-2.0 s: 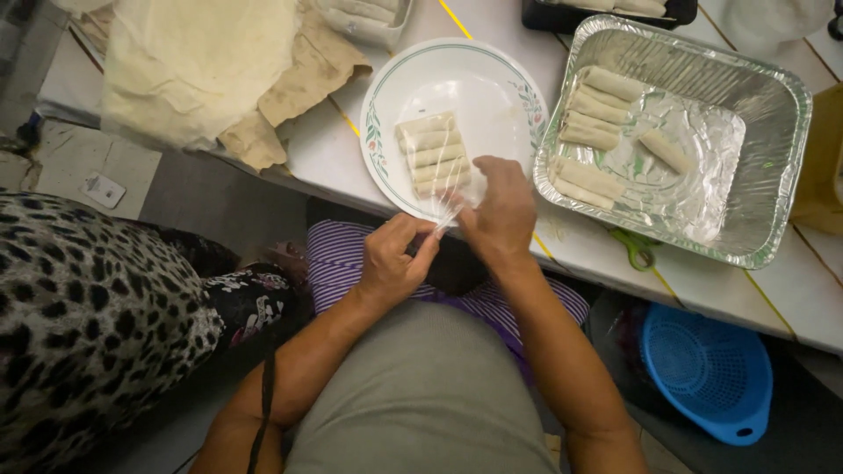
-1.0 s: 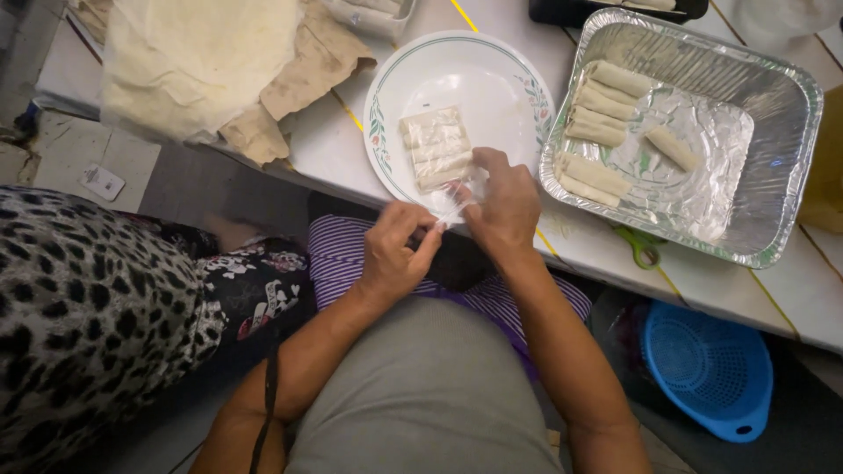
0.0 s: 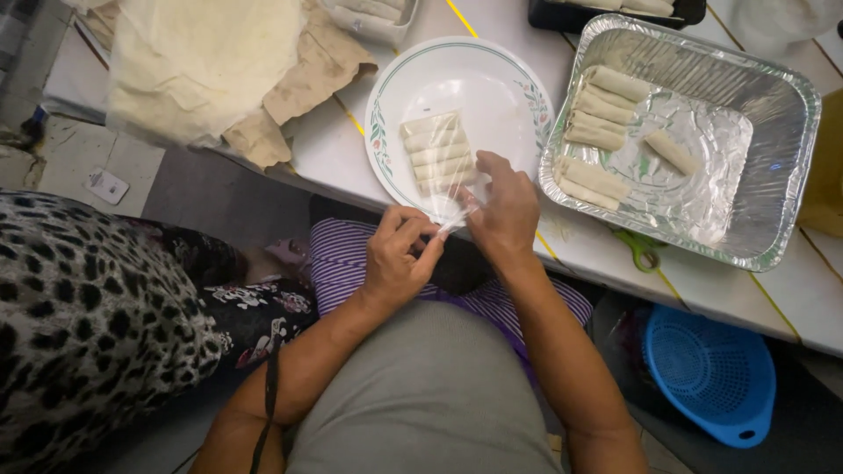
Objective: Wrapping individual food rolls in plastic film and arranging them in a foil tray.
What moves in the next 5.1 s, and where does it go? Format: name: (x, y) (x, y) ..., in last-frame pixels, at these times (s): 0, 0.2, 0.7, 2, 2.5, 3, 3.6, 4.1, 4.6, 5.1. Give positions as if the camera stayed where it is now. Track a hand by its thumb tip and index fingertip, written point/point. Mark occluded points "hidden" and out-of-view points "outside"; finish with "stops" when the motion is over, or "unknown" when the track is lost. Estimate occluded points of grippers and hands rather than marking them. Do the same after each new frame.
single spring roll: (672, 151) (672, 151) (672, 151) (672, 151) (672, 151) (669, 147) (702, 178) (559, 241) (488, 235) (476, 232)
right hand: (453, 189)/(480, 158) (457, 191)/(485, 160) (468, 196)/(489, 173) (468, 193)/(477, 150) (636, 198)/(660, 155) (668, 165)/(682, 139) (697, 202)/(705, 176) (566, 253)/(557, 232) (483, 250)/(500, 218) (470, 242)/(494, 209)

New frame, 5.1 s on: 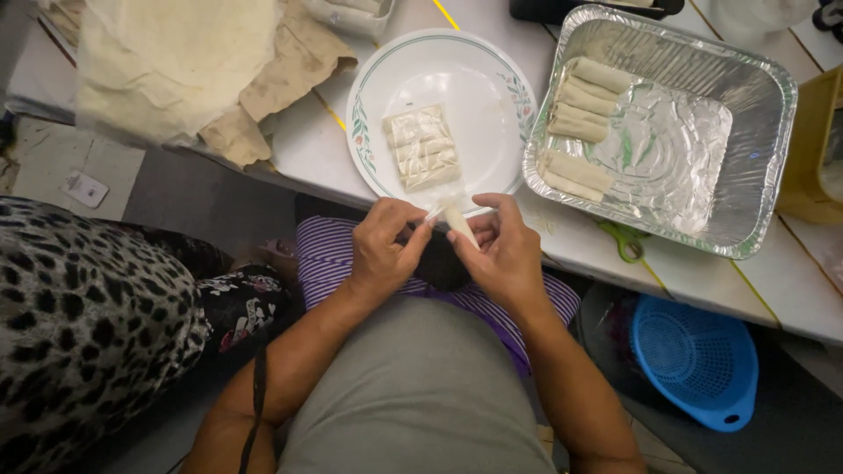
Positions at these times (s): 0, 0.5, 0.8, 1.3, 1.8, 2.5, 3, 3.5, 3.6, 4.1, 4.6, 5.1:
single spring roll: (458, 225) (456, 211) (453, 209) (440, 206) (434, 198) (423, 189) (425, 188) (427, 188) (428, 187) hidden hidden hidden
left hand: (433, 218)/(425, 216) (432, 220)/(425, 220) (429, 221)/(424, 219) (422, 223)/(421, 217) (413, 223)/(414, 217) (410, 228)/(410, 224) (420, 231)/(418, 229) (419, 231)/(417, 229) (418, 230)/(416, 232) (416, 228)/(412, 230) (427, 234)/(420, 234) (423, 226)/(419, 230)
right hand: (453, 235)/(476, 202) (451, 213)/(477, 188) (449, 212)/(462, 205) (434, 231)/(444, 209) (419, 219)/(437, 202) (412, 201)/(434, 173) (410, 200)/(441, 173) (434, 199)/(456, 166) (447, 194)/(464, 167) (459, 211)/(461, 210) (441, 226)/(446, 227) (437, 229)/(440, 220)

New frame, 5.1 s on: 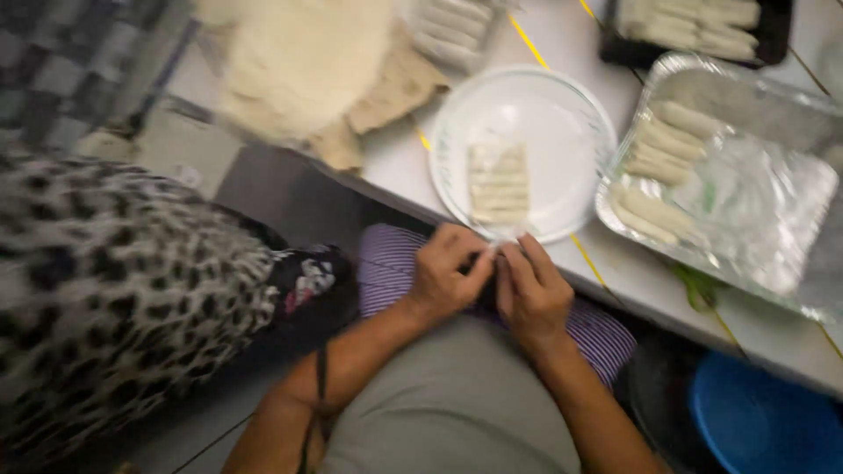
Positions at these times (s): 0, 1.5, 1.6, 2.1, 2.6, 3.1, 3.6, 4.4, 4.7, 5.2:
clear plastic bag of spring rolls: (499, 188) (493, 195) (497, 198) (502, 203) (500, 200) (501, 202) (500, 200) (504, 202) (501, 200) (513, 176)
left hand: (490, 249)/(487, 251) (493, 277)/(483, 251) (492, 274)/(482, 247) (481, 259)/(480, 240) (482, 260)/(485, 238) (500, 261)/(502, 251) (505, 278)/(509, 275) (510, 280)/(516, 275) (506, 278)/(511, 271) (473, 211)/(462, 188)
right hand: (503, 254)/(507, 245) (525, 237)/(530, 241) (520, 240)/(529, 250) (522, 242)/(520, 251) (496, 239)/(522, 249) (498, 243)/(537, 243) (485, 233)/(537, 214) (528, 253)/(545, 248) (538, 236)/(541, 231) (559, 160)/(549, 149)

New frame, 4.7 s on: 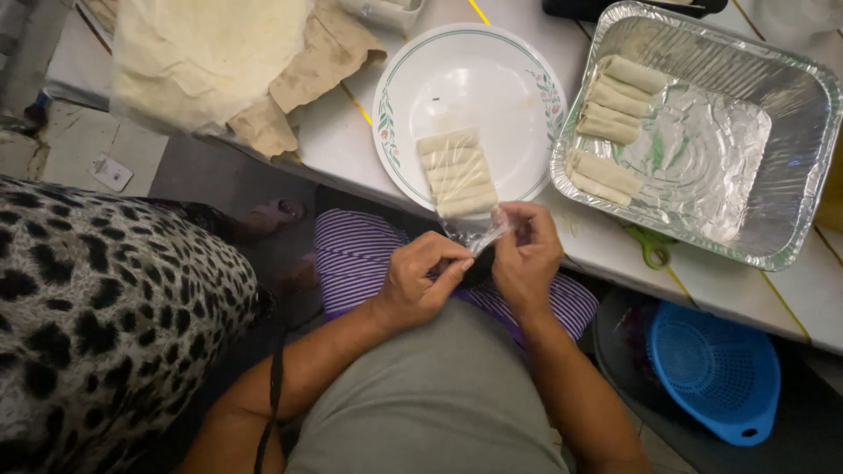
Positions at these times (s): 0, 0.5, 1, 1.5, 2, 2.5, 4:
clear plastic bag of spring rolls: (457, 178) (466, 152) (498, 178) (489, 168) (483, 143) (468, 143) (488, 132)
left hand: (471, 261)/(475, 253) (428, 194)/(413, 170) (491, 203)/(511, 124) (499, 174)/(493, 155) (497, 124)/(492, 135) (483, 105)/(486, 118) (494, 118)/(468, 105)
right hand: (500, 211)/(502, 206) (513, 130)/(502, 119) (513, 142)/(495, 141) (488, 115)/(493, 107) (498, 74)/(497, 50) (519, 109)/(533, 108) (528, 114)/(583, 109)

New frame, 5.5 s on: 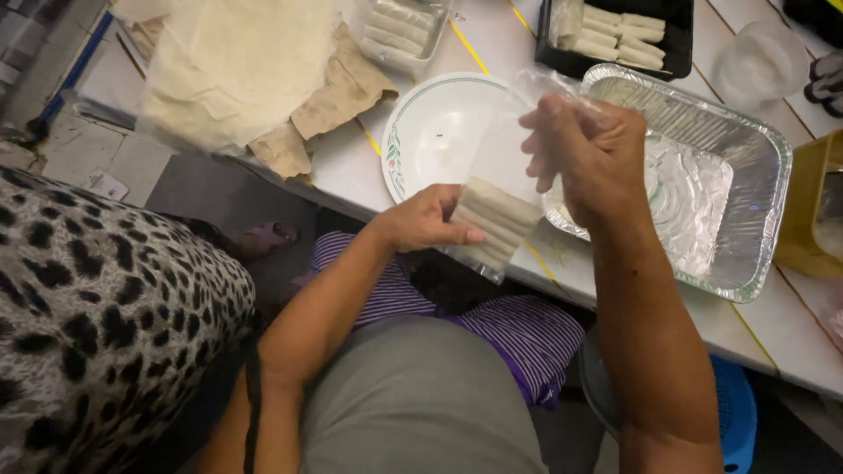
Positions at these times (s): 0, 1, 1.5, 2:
clear plastic bag of spring rolls: (498, 211) (473, 243) (475, 223) (475, 203)
left hand: (484, 245)/(505, 217) (472, 259)/(472, 229) (476, 229)/(467, 204) (466, 209)/(447, 173)
right hand: (546, 97)/(530, 124) (470, 209)/(458, 221) (531, 215)/(500, 197) (491, 195)/(484, 193)

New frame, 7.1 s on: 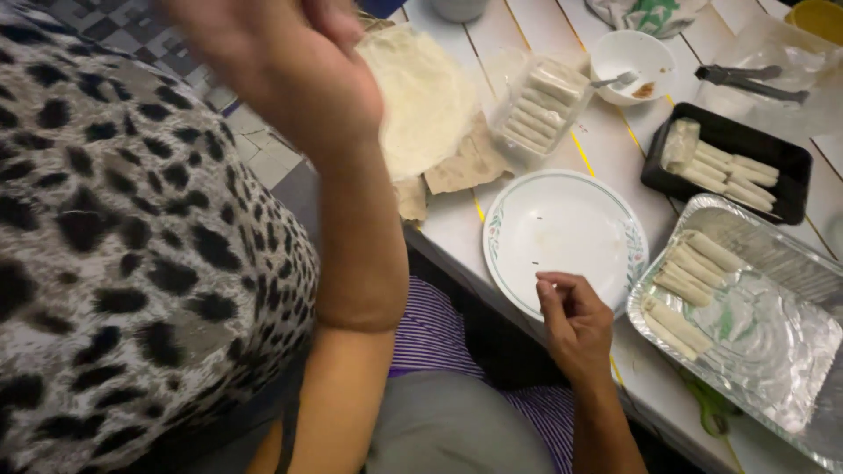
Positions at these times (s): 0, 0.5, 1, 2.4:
left hand: outside (552, 178)/(558, 158) (650, 225)/(653, 213) (595, 256)/(599, 261)
right hand: (547, 284)/(541, 279) (591, 221)/(586, 229) (742, 299)/(732, 304) (616, 311)/(614, 313)

